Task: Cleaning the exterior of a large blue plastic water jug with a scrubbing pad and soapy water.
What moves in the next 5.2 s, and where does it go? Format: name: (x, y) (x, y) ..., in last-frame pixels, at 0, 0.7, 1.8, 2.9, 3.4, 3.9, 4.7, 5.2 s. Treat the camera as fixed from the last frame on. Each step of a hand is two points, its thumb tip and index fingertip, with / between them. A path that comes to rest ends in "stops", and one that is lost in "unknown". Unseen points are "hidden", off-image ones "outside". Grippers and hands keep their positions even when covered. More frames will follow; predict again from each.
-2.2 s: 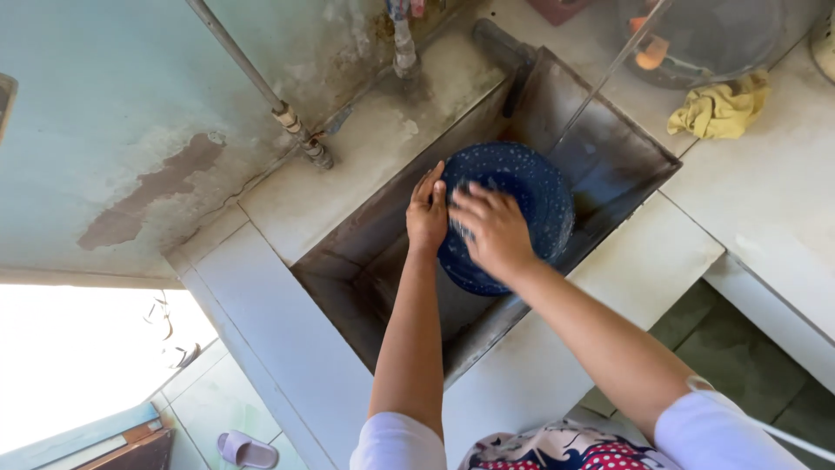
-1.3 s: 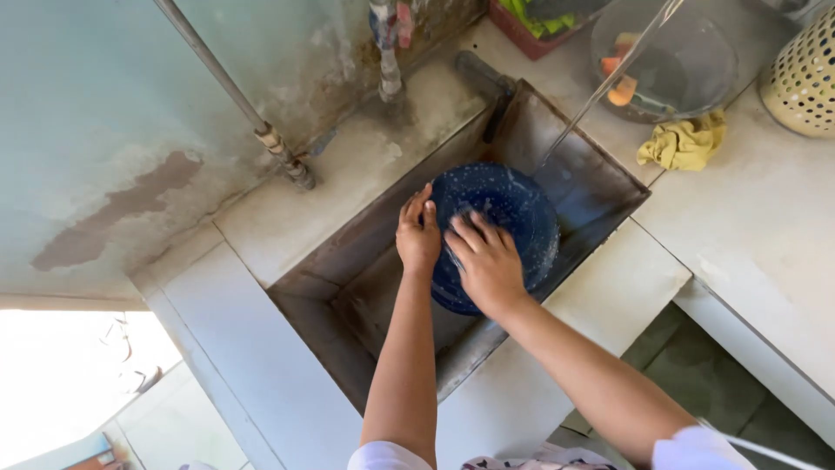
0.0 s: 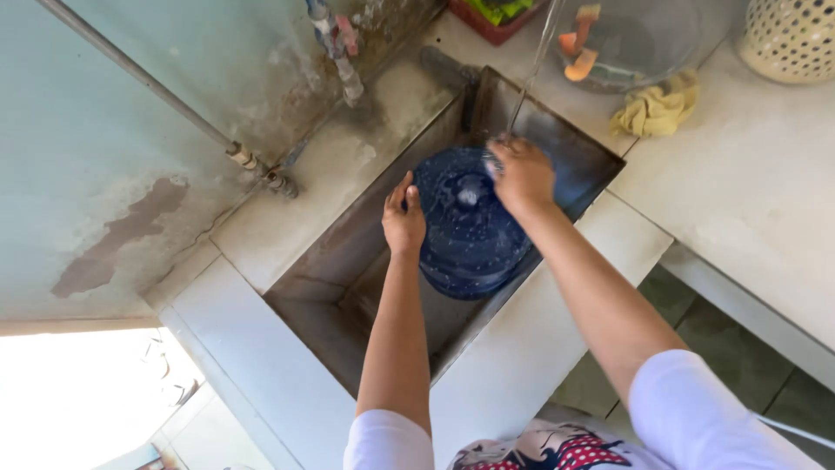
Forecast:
large blue plastic water jug: (470, 222) (487, 221) (489, 225) (481, 265) (471, 224) (434, 216) (486, 236) (518, 209)
steel wool scrubbing pad: (493, 162) (460, 235) (442, 239) (548, 190) (563, 237) (519, 229) (508, 186) (622, 93)
left hand: (414, 189)/(410, 175) (423, 190)/(418, 177) (419, 198)/(416, 183) (405, 242)/(420, 232) (406, 169)/(419, 135) (379, 190)/(367, 144) (484, 245)/(429, 220) (539, 187)/(503, 166)
right hand: (491, 166)/(488, 147) (469, 241)/(450, 218) (453, 243)/(434, 224) (531, 187)/(532, 183) (575, 210)/(545, 209) (535, 186)/(503, 183) (498, 196)/(508, 170) (636, 65)/(631, 63)

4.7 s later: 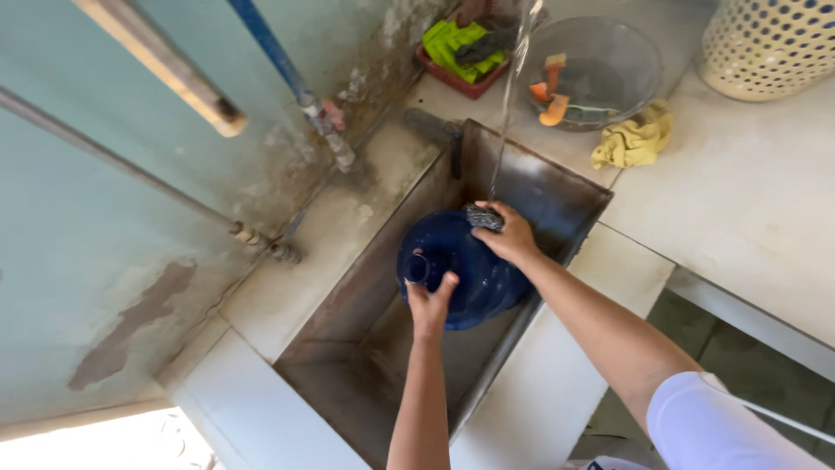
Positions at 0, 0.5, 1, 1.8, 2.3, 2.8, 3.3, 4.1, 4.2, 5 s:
large blue plastic water jug: (467, 268) (497, 238) (483, 238) (436, 259) (405, 293) (402, 305) (421, 262) (366, 190) (363, 201) (343, 197)
steel wool scrubbing pad: (484, 218) (578, 126) (565, 112) (474, 198) (394, 315) (409, 276) (464, 178) (275, 250) (344, 167) (478, 67)
left hand: (465, 276)/(412, 255) (516, 216)/(478, 198) (491, 223)/(471, 216) (381, 251)/(372, 255) (365, 283)/(347, 291) (391, 277)/(369, 289) (395, 262)/(374, 255) (234, 354)/(262, 333) (235, 355)/(264, 338) (189, 369)/(180, 336)
right hand: (475, 228)/(483, 203) (585, 101)/(584, 98) (565, 123)/(565, 98) (492, 209)/(476, 185) (388, 311)/(388, 305) (397, 283)/(390, 271) (446, 187)/(446, 181) (280, 273)/(258, 256) (341, 162)/(327, 147) (457, 63)/(471, 64)

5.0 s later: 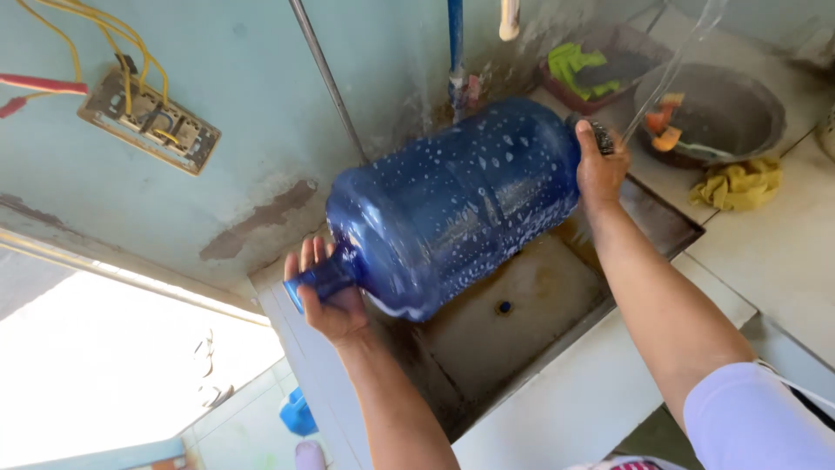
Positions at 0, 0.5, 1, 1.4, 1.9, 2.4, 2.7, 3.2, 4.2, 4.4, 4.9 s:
large blue plastic water jug: (454, 206) (448, 201) (463, 215) (458, 263) (435, 232) (426, 204) (430, 222) (446, 229) (428, 220) stops
steel wool scrubbing pad: (595, 136) (435, 194) (434, 188) (562, 187) (574, 152) (393, 217) (477, 126) (508, 130) (428, 198) (425, 177) (395, 194)
left hand: (291, 308)/(289, 278) (287, 300)/(315, 290) (294, 301)/(317, 288) (312, 300)/(318, 278) (267, 364)/(269, 308) (291, 319)/(313, 309) (290, 324)/(314, 311) (297, 321)/(315, 303) (290, 325)/(314, 317) (287, 327)/(311, 318) (282, 322)/(307, 313)
right hand: (579, 127)/(587, 132) (424, 203)/(429, 179) (412, 195)/(414, 172) (540, 182)/(549, 195) (549, 165)/(563, 145) (376, 246)/(372, 215) (458, 123)/(465, 108) (476, 125)/(485, 113) (410, 233)/(412, 190) (408, 190)/(412, 165) (374, 206)/(375, 181)

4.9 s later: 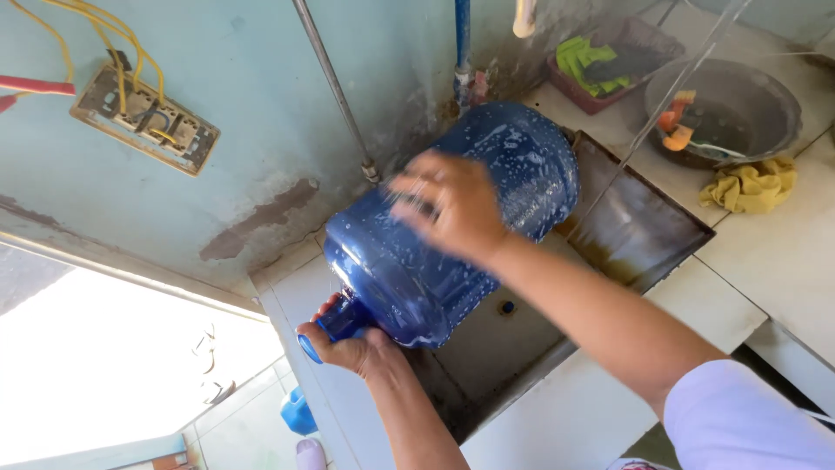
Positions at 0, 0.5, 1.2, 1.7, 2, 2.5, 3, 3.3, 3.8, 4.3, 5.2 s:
large blue plastic water jug: (446, 225) (465, 236) (449, 238) (443, 236) (452, 240) (473, 281) (448, 297) (422, 255) (434, 245) (445, 251) (468, 354)
steel wool scrubbing pad: (415, 201) (488, 159) (499, 202) (464, 173) (466, 162) (541, 185) (581, 211) (539, 154) (474, 160) (473, 161) (481, 270)
left hand: (294, 331)/(320, 321) (304, 325)/(328, 307) (306, 339)/(330, 325) (299, 342)/(324, 329) (298, 338)/(323, 323) (309, 334)/(334, 315) (274, 400)/(293, 345) (276, 359)/(297, 344) (289, 346)/(313, 335) (295, 346)/(311, 333) (498, 327)/(469, 317)
right hand: (392, 214)/(393, 187) (467, 168)/(479, 143) (481, 228)/(486, 188) (445, 188)/(452, 161) (442, 175)/(454, 152) (522, 192)/(537, 174) (561, 213)/(572, 206) (512, 162)/(532, 138) (456, 171)/(467, 147) (447, 168)/(459, 147) (475, 279)/(472, 263)

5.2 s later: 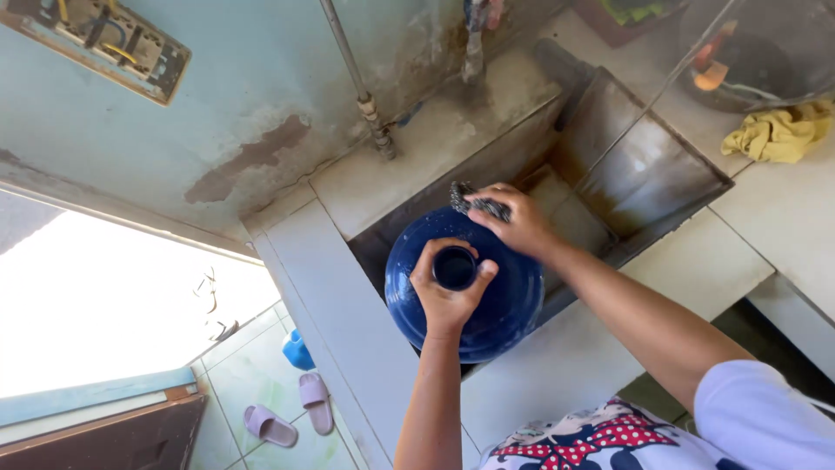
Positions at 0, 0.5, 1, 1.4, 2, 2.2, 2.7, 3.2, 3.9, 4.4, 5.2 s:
large blue plastic water jug: (465, 285) (479, 289) (553, 280) (505, 270) (540, 271) (571, 286) (655, 193) (706, 270) (743, 240) (751, 247) (771, 267)
steel wool scrubbing pad: (479, 204) (457, 199) (556, 174) (553, 255) (593, 237) (566, 175) (774, 139) (811, 230) (825, 293) outside outside
left hand: (496, 257)/(467, 248) (549, 315)/(532, 280) (622, 337)/(619, 305) (555, 243)/(530, 225) (582, 269)/(575, 242) (633, 349)/(643, 320) (537, 163)/(479, 125) outside outside outside outside
right hand: (472, 213)/(469, 197) (451, 217)/(445, 196) (538, 188)/(538, 164) (529, 273)/(545, 240) (572, 246)/(579, 223) (547, 192)/(545, 169) (736, 165)/(757, 104) (735, 260)/(779, 226) (738, 305)/(802, 287) outside (810, 264)/outside

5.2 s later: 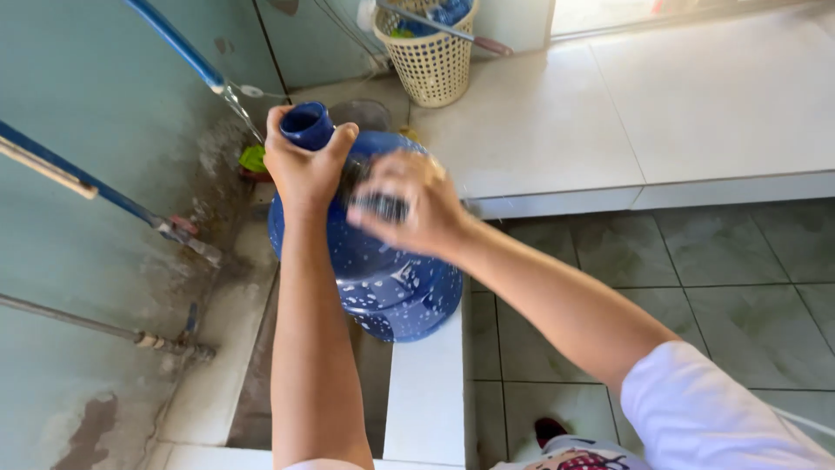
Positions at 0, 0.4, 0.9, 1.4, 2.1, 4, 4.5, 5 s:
large blue plastic water jug: (372, 238) (373, 252) (395, 247) (406, 244) (384, 230) hidden hidden outside
steel wool scrubbing pad: (376, 200) (390, 213) (419, 170) (429, 146) (392, 224) hidden (317, 416) outside
left hand: (348, 127)/(307, 119) (355, 123)/(319, 127) (382, 131)/(350, 124) (388, 152)/(364, 135) (366, 125)/(321, 119) unknown
right hand: (354, 230)/(362, 203) (376, 225)/(382, 200) (398, 181)/(409, 160) (405, 162)/(420, 139) (388, 248)/(381, 219) unknown

